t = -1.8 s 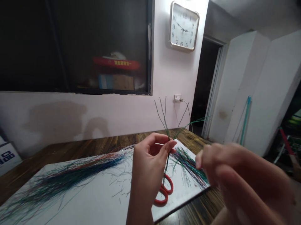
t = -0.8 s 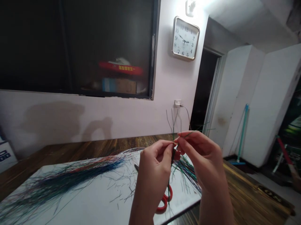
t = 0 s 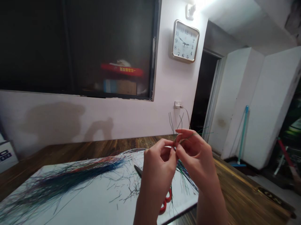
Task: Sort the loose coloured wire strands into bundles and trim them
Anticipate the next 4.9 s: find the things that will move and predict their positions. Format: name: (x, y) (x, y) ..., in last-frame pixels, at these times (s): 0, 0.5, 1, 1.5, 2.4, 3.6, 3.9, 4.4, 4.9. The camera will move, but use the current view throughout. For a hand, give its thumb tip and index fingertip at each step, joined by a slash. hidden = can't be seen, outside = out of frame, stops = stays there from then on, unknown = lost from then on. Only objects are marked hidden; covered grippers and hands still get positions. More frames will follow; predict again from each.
left hand: (177, 147)/(180, 147) (177, 148)/(174, 149) (176, 146)/(171, 150) (175, 148)/(173, 147) (176, 143)/(167, 144) (176, 144)/(173, 144) (175, 145)/(173, 140) (174, 144)/(177, 138) (175, 142)/(171, 137)
right hand: (175, 145)/(177, 133) (177, 146)/(175, 138) (178, 144)/(173, 139) (186, 137)/(175, 134) (188, 136)/(185, 132) (177, 143)/(176, 142) (176, 144)/(174, 141) (176, 141)/(176, 138) (177, 141)/(190, 120)

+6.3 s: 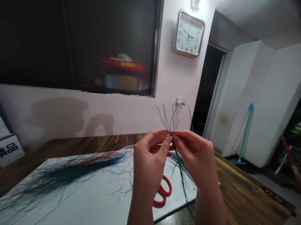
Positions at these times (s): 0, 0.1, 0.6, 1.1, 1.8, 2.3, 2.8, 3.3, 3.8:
small twisted green wire sprig: (172, 138) (172, 138) (169, 140) (176, 138) (185, 134) (176, 130) (175, 135) (180, 133) hidden
left hand: (173, 137)/(168, 133) (172, 137)/(169, 133) (169, 138)/(168, 134) (177, 144)/(176, 142) (180, 146)/(180, 140) (177, 140)/(176, 139) (176, 140)/(175, 140) (174, 136)/(170, 135) (166, 141)/(164, 141)
right hand: (174, 138)/(169, 134) (173, 138)/(168, 133) (172, 142)/(171, 134) (179, 135)/(181, 129) (185, 131)/(180, 131) (175, 130)/(172, 126) (173, 133)/(172, 131) (179, 133)/(177, 136) (183, 143)/(184, 141)

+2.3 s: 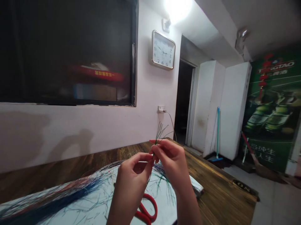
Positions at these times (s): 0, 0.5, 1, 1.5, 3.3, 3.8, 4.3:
small twisted green wire sprig: (155, 148) (154, 153) (162, 147) hidden hidden hidden hidden
bundle of short multicoloured wires: (162, 173) (162, 173) (162, 173) (162, 173) (174, 184) (169, 189) (160, 193)
left hand: (156, 158)/(156, 157) (156, 158)/(155, 157) (155, 152)/(151, 151) (148, 158)/(146, 158) (168, 172)/(168, 173) (167, 169)/(168, 170) (164, 168)/(165, 168)
right hand: (153, 148)/(150, 143) (152, 151)/(150, 149) (160, 148)/(158, 150) (168, 154)/(168, 152) (176, 173)/(176, 170) (171, 176)/(169, 175) (172, 171)/(169, 172)

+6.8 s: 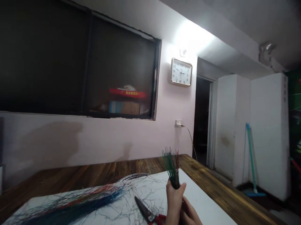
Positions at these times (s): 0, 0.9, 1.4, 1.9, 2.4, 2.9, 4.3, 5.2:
bundle of short multicoloured wires: (175, 182) (180, 187) (172, 180) (182, 181) (177, 174) (184, 183) (114, 164) (107, 165)
left hand: (184, 183)/(179, 182) (190, 184)/(192, 195) (179, 172)/(181, 181) (190, 178)/(193, 185) (186, 173)/(187, 179) (198, 184)/(195, 186) (117, 177)/(122, 179) (113, 171)/(117, 163)
right hand: (180, 208)/(175, 196) (185, 206)/(183, 204) (191, 192)/(179, 195) (194, 192)/(189, 198) (188, 199)/(184, 204) (197, 193)/(192, 194) (102, 178)/(112, 167) (114, 164)/(119, 157)

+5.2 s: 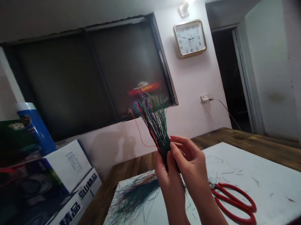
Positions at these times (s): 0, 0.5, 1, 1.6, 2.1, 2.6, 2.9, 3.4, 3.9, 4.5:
bundle of short multicoloured wires: (163, 148) (167, 145) (175, 144) (177, 144) (175, 145) (175, 145) (171, 144) (170, 143) (172, 143) (175, 144)
left hand: (170, 151)/(168, 146) (176, 149)/(177, 148) (178, 149)/(184, 149) (180, 146)/(185, 143) (179, 147)/(184, 146) (179, 148)/(184, 149) (172, 149)/(179, 149) (173, 148)/(179, 148) (174, 148)/(181, 148) (176, 148)/(182, 148)
right hand: (171, 145)/(171, 140) (174, 149)/(172, 139) (178, 146)/(180, 140) (181, 141)/(184, 142) (180, 142)/(189, 150) (180, 144)/(179, 138) (176, 142)/(176, 137) (177, 143)/(175, 135) (177, 142)/(176, 134) (183, 141)/(181, 139)

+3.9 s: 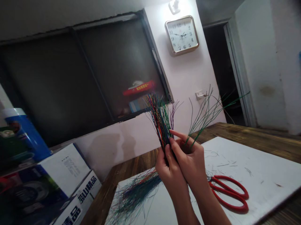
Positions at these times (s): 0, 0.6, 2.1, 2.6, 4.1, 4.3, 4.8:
left hand: (168, 146)/(175, 145) (170, 146)/(176, 145) (175, 143)/(177, 143) (174, 144)/(177, 144) (172, 143)/(174, 140) (172, 144)/(175, 141) (175, 145)/(177, 139)
right hand: (171, 140)/(170, 132) (176, 138)/(174, 137) (178, 137)/(179, 141) (178, 137)/(174, 132) (174, 137)/(172, 133) (173, 137)/(172, 136) (174, 136)/(175, 139)

